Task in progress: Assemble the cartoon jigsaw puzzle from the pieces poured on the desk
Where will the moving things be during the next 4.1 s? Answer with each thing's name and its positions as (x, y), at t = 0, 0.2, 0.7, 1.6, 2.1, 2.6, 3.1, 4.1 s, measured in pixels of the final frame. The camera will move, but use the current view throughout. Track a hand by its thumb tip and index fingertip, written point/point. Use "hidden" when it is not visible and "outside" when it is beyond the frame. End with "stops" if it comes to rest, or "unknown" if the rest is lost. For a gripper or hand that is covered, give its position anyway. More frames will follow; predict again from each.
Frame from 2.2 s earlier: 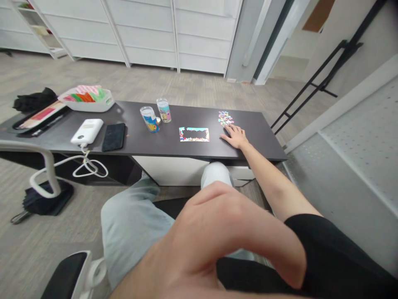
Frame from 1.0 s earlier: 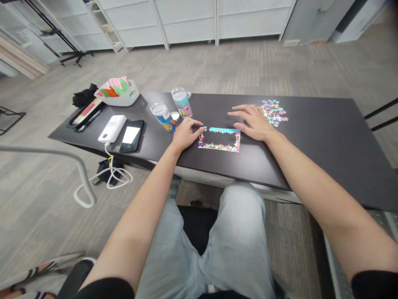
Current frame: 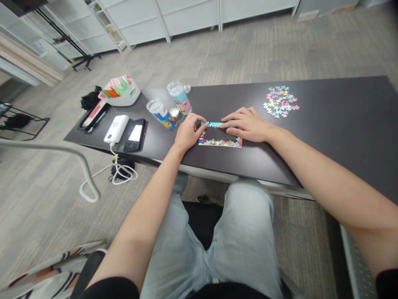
left hand: (204, 126)/(205, 124) (205, 126)/(205, 124) (206, 126)/(207, 125) (205, 129)/(205, 125) (204, 129)/(207, 125) (203, 127)/(207, 123) (199, 128)/(205, 123) (195, 122)/(197, 125)
right hand: (224, 131)/(217, 130) (224, 132)/(217, 130) (222, 131)/(215, 129) (211, 134)/(207, 131) (211, 136)/(207, 130) (210, 137)/(207, 131) (223, 110)/(218, 110) (325, 64)/(304, 74)

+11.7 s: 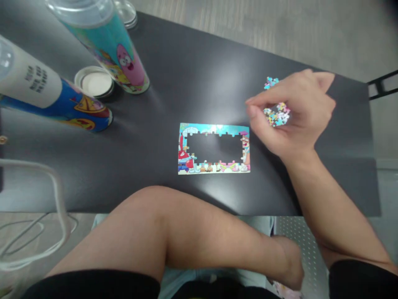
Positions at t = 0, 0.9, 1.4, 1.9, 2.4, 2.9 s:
pale blue puzzle piece: hidden (289, 93) (289, 93) (295, 93) (289, 108) (291, 94)
right hand: (251, 103)/(245, 110) (298, 89)/(298, 86) (287, 90)/(289, 87) (291, 98)/(295, 96) (281, 118)/(285, 111) (287, 100)/(289, 98)

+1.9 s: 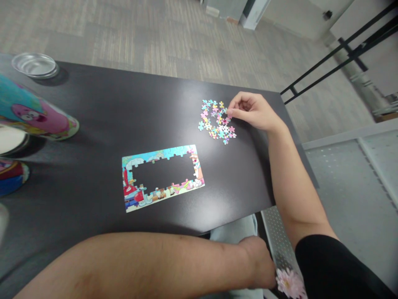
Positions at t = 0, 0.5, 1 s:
pale blue puzzle piece: (226, 112) (227, 124) (225, 113)
right hand: (222, 118)/(230, 113) (222, 133)/(226, 126) (222, 119)/(226, 116)

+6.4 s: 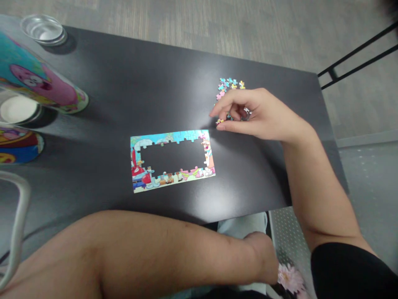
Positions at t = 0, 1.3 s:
yellow and red puzzle piece: (219, 121) (178, 169)
right hand: (214, 132)/(215, 126) (171, 178)/(173, 171)

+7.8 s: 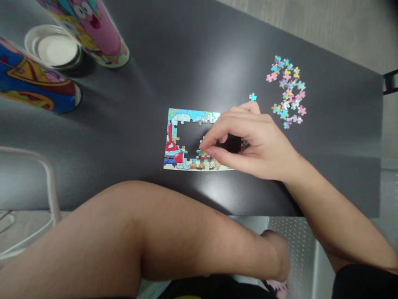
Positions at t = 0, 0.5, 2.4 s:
teal and yellow puzzle piece: (203, 152) (196, 155) (178, 154)
right hand: (203, 151)/(204, 154) (193, 159)/(195, 158) (286, 79)/(289, 80)

